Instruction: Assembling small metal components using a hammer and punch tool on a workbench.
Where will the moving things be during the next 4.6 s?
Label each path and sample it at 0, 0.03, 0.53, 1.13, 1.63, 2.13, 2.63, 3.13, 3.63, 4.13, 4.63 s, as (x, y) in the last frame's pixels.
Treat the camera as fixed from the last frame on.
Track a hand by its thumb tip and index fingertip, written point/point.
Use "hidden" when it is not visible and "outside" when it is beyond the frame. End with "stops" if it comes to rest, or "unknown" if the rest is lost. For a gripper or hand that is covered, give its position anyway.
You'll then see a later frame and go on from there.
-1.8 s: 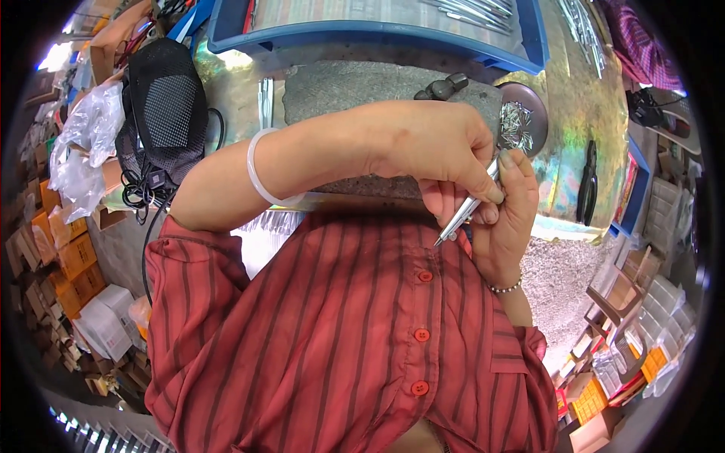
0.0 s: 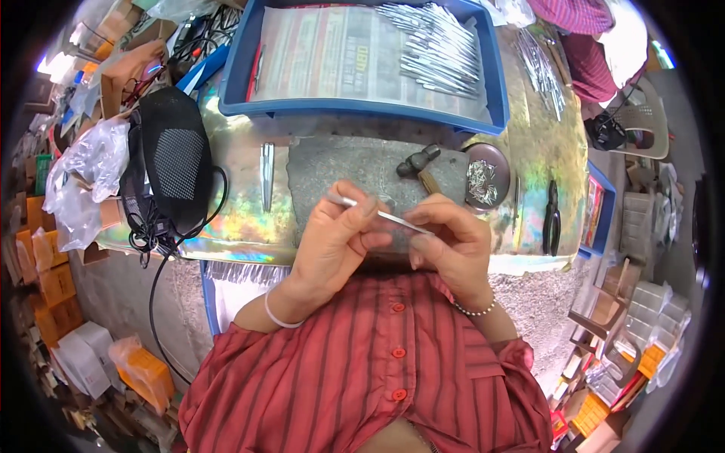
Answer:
silver metal compass leg: (383, 214) (380, 216) (339, 227) (335, 205) (335, 211) (334, 221) (332, 221) (324, 200) (228, 182) (254, 173) (264, 165)
left hand: (360, 200)/(356, 201) (361, 206)/(356, 207) (357, 245)/(355, 235) (353, 228)/(350, 220) (355, 240)/(348, 225) (358, 243)/(350, 235) (350, 236)/(359, 230) (327, 221)/(335, 216) (247, 169)/(243, 163) (261, 183)/(253, 171) (270, 215)/(260, 200)
right hand: (419, 242)/(419, 212) (413, 238)/(413, 212) (357, 205)/(364, 207) (350, 187)/(356, 189) (352, 191)/(354, 193) (354, 196)/(353, 201) (347, 201)/(353, 199) (349, 191)/(353, 190) (424, 203)/(425, 179) (442, 214)/(449, 192) (452, 213)/(454, 188)

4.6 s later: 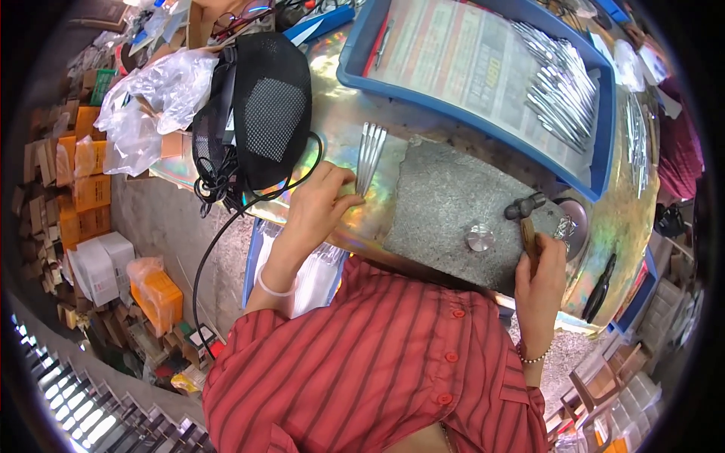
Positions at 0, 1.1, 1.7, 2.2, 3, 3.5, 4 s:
silver metal compass leg: hidden hidden (492, 193) (440, 231) (426, 193) (455, 211) (497, 223)
ball-peen hammer with wooden handle: (527, 226) (500, 248) (577, 229) (574, 225) (591, 238) (600, 250) (550, 249)
left hand: (358, 200)/(352, 181) (553, 126)/(555, 115) (471, 224)/(481, 198) (453, 241)/(462, 228) (446, 224)/(448, 216) (476, 236)/(477, 233) (513, 247)/(515, 246)
right hand: (532, 259)/(543, 238) (506, 272)/(510, 259) (570, 245)/(580, 240) (571, 245)/(574, 247) (577, 248)/(579, 245) (580, 259)/(583, 251) (524, 275)/(530, 253)

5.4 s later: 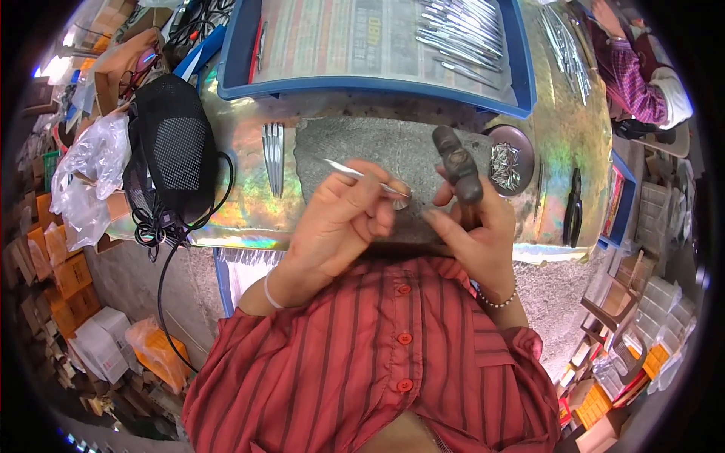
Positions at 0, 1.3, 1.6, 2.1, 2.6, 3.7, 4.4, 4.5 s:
silver metal compass leg: (367, 179) (354, 187) (354, 187) (387, 214) hidden hidden hidden hidden
ball-peen hammer with wooden handle: (462, 181) (457, 188) (456, 188) (457, 187) (420, 248) (455, 278) (566, 398) (441, 279)
left hand: (367, 176)/(382, 177) (382, 198)/(386, 199) (383, 197)/(385, 197) (393, 207)/(400, 201) (394, 233)/(402, 214) (391, 213)/(409, 206) stops
right hand: (429, 216)/(444, 181) (439, 214)/(441, 197) (438, 215)/(440, 197) (437, 218)/(439, 195) (418, 249)/(423, 230) (484, 301)/(490, 255) (502, 310)/(501, 283) (505, 305)/(506, 269)

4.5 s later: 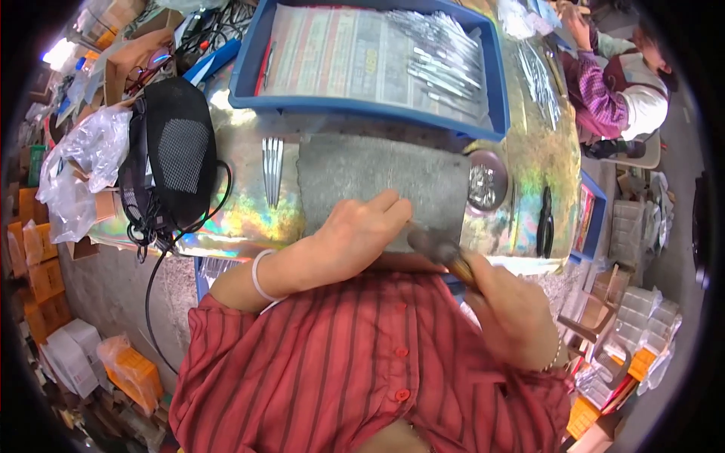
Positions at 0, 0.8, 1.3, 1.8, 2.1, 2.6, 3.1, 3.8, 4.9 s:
silver metal compass leg: hidden (364, 175) (381, 188) (430, 216) (443, 226) (438, 221) (434, 226) stops
ball-peen hammer with wooden handle: (450, 258) (465, 199) (458, 192) stops
thin metal compass leg with screw: (514, 215) (514, 215) (516, 209) (510, 246) (455, 239) (452, 217) (442, 227) (445, 234) (444, 233)
left hand: (386, 222)/(403, 216) (375, 187)/(384, 181) (400, 210)/(402, 200) (430, 224)/(438, 217) (437, 241)/(445, 225) (427, 238)/(428, 229) (433, 237)/(427, 232) (462, 208)/(452, 209) (457, 210)/(450, 211)
right hand: (496, 298)/(495, 264) (463, 229)/(472, 201) (521, 201)/(526, 199) (518, 230)/(520, 218) (462, 234)/(463, 225) (443, 226)/(450, 215) (445, 217)/(449, 216) (460, 181)/(466, 197) (458, 180)/(463, 196)

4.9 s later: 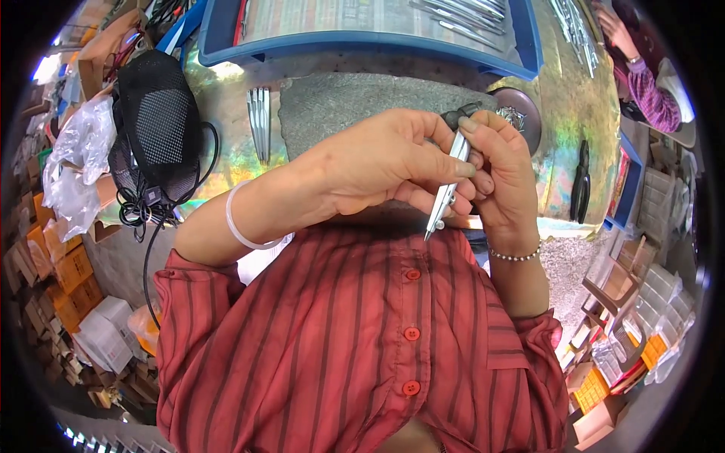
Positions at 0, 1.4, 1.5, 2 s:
silver metal compass leg: (446, 185) (328, 151) (348, 149) (349, 152)
ball-peen hammer with wooden handle: (459, 118) (459, 118) (459, 118) (482, 146)
thin metal compass leg with screw: (455, 187) (559, 176) stops
left hand: (469, 160)/(462, 160) (364, 162)/(366, 158) (379, 162)/(381, 161) (379, 162)/(382, 158)
right hand: (471, 120)/(479, 140) (489, 179)/(502, 150) (475, 186)/(492, 153) (484, 183)/(490, 157)

